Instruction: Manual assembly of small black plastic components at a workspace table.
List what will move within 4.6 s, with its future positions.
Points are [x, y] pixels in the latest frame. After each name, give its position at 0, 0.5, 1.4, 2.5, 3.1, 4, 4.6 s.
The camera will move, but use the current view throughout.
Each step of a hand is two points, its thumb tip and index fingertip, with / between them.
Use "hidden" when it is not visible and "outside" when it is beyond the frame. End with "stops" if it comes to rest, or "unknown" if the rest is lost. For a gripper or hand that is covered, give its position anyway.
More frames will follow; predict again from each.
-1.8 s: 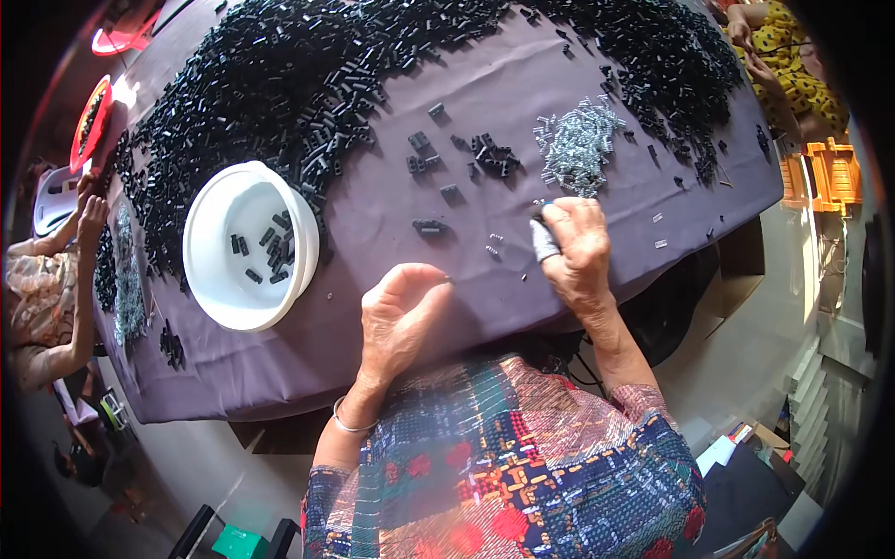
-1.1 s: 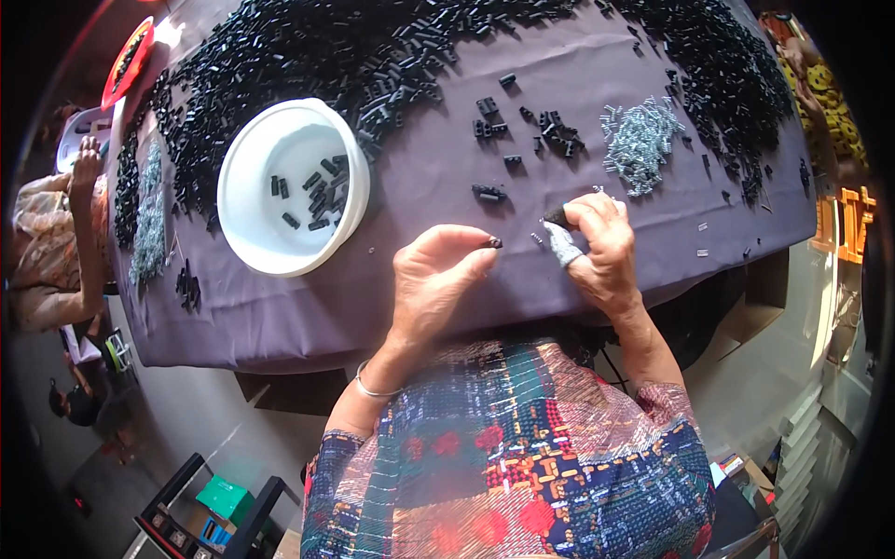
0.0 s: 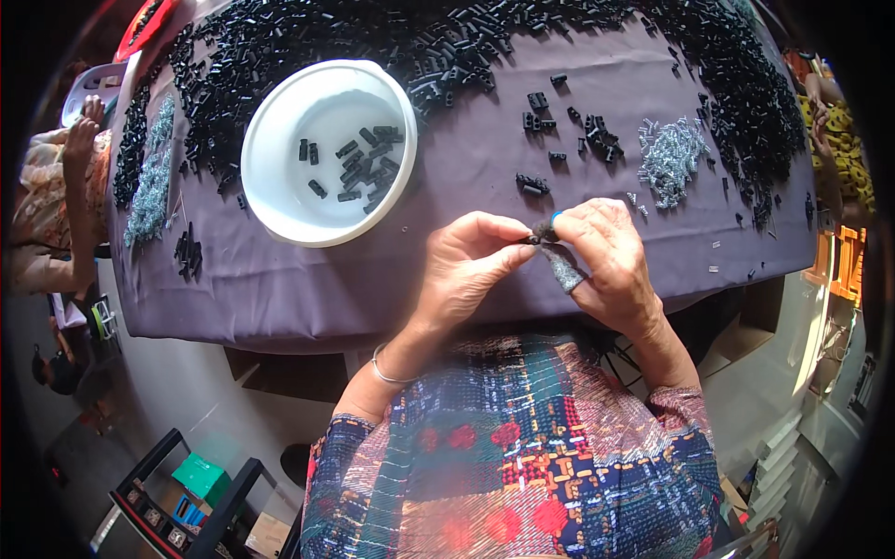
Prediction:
small black plastic piece: [531, 239] [530, 270] [528, 242] [531, 232] [540, 235] [533, 229] [531, 228]
small black plastic piece: hidden hidden hidden [562, 223] [550, 236] [542, 231] [538, 229]
left hand: [527, 249]/[522, 233] [528, 277]/[527, 262] [520, 248]/[517, 236] [524, 237]/[517, 225] [532, 248]/[522, 229] [527, 239]/[519, 223] [529, 239]/[522, 220]
right hand: [563, 257]/[552, 226] [546, 285]/[548, 256] [580, 159]/[586, 142] [574, 223]/[567, 203] [556, 252]/[564, 225] [545, 246]/[555, 226] [546, 250]/[550, 227]

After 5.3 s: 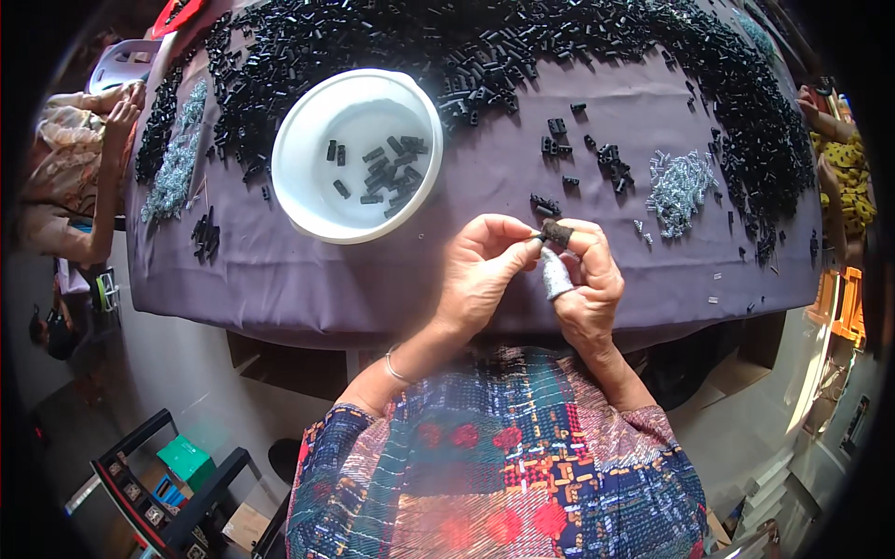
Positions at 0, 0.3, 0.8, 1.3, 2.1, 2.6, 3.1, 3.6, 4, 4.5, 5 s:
small black plastic piece: [540, 236] [546, 237] [555, 241] [552, 236] [553, 245] [549, 273] hidden hidden hidden hidden hidden
small black plastic piece: hidden hidden hidden hidden hidden hidden hidden hidden [544, 207] [529, 239] [534, 254]
small metal spring: hidden hidden hidden hidden hidden hidden [580, 258] [580, 258] [580, 258] [569, 257] [557, 256]
left hand: [533, 241]/[524, 227] [529, 239]/[530, 226] [545, 239]/[551, 245] [539, 229]/[544, 233] [528, 238]/[541, 246] [540, 272]/[539, 272] [380, 171]/[369, 143] [532, 219]/[540, 204] [528, 219]/[536, 206] [524, 246]/[524, 230] [529, 264]/[529, 245]
right hand: [546, 268]/[552, 236] [546, 264]/[556, 222] [544, 262]/[563, 223] [533, 264]/[557, 216] [536, 267]/[566, 228] [545, 284]/[560, 265] [611, 262]/[618, 238] [615, 174]/[625, 165] [622, 203]/[630, 183] [574, 275]/[581, 256] [562, 275]/[572, 249]

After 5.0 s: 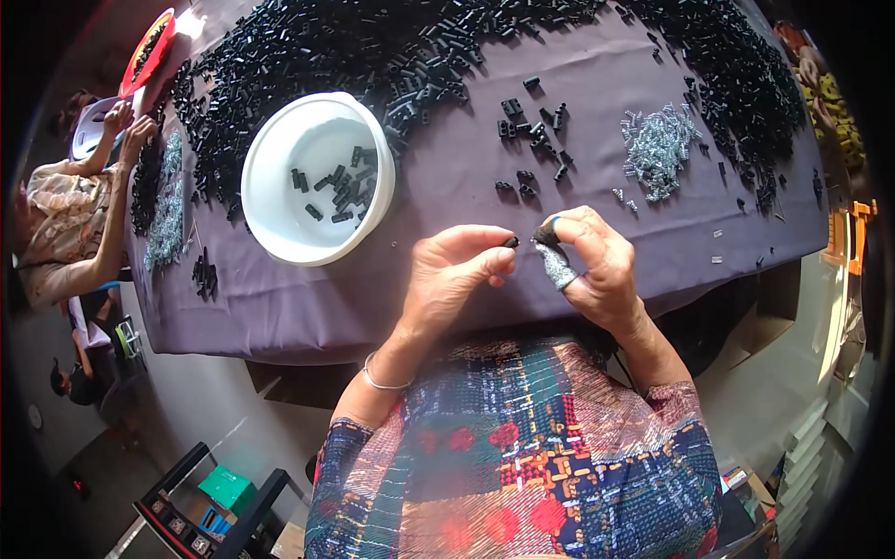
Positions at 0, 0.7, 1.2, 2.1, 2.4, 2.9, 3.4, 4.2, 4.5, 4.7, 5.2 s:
small black plastic piece: [512, 243] [524, 250] [523, 262] [518, 249] [522, 242] [531, 249] [528, 248] [522, 245] [523, 247] [523, 247] [517, 237]
small black plastic piece: hidden hidden hidden [574, 158] [556, 222] [542, 248] [536, 248] [528, 246] [528, 248] [528, 248] hidden
left hand: [508, 254]/[506, 234] [517, 259]/[518, 243] [515, 272]/[517, 256] [509, 255]/[511, 247] [511, 251]/[515, 241] [526, 259]/[527, 250] [523, 259]/[523, 247] [517, 253]/[517, 243] [517, 256]/[517, 245] [517, 257]/[517, 245] [510, 245]/[513, 239]
right hand: [545, 259]/[549, 231] [544, 268]/[543, 235] [531, 274]/[538, 250] [576, 167]/[572, 153] [563, 226]/[558, 209] [558, 262]/[554, 230] [554, 264]/[548, 236] [546, 253]/[538, 238] [549, 253]/[540, 238] [549, 254]/[540, 240] [538, 252]/[531, 229]

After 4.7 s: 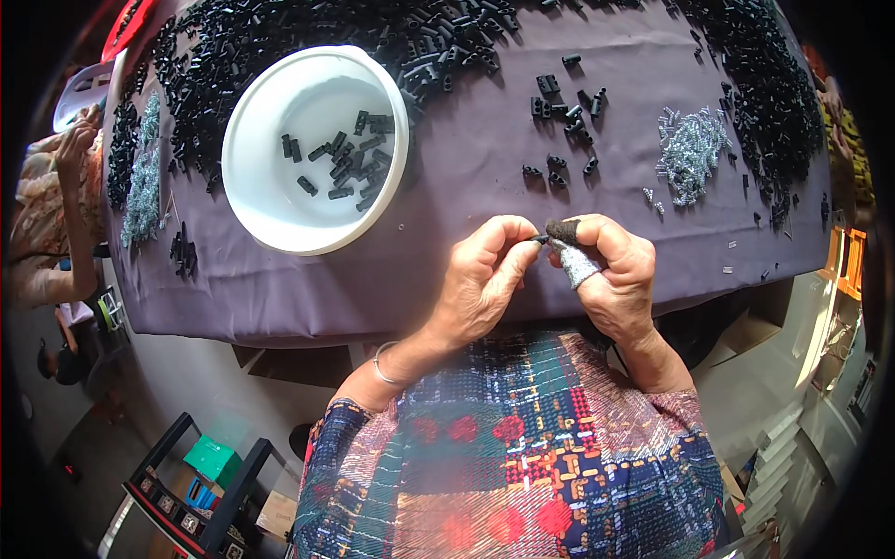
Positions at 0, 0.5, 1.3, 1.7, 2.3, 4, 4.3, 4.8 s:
small black plastic piece: [541, 239] [537, 228] [546, 214] [545, 214] [549, 223] hidden hidden hidden
small black plastic piece: [590, 166] [590, 166] [590, 166] [590, 166] [590, 166] [588, 164] [574, 223] hidden
left hand: [535, 250]/[534, 236] [529, 237]/[532, 229] [531, 215]/[537, 213] [526, 212]/[535, 212] [539, 219]/[542, 220] [458, 231]/[441, 195] [537, 242]/[536, 221] [516, 233]/[524, 223]
right hand: [567, 248]/[560, 233] [557, 246]/[555, 222] [546, 245]/[561, 192] [542, 244]/[553, 196] [537, 251]/[554, 199] [592, 172]/[597, 154] [569, 237]/[591, 210] [563, 271]/[576, 246]

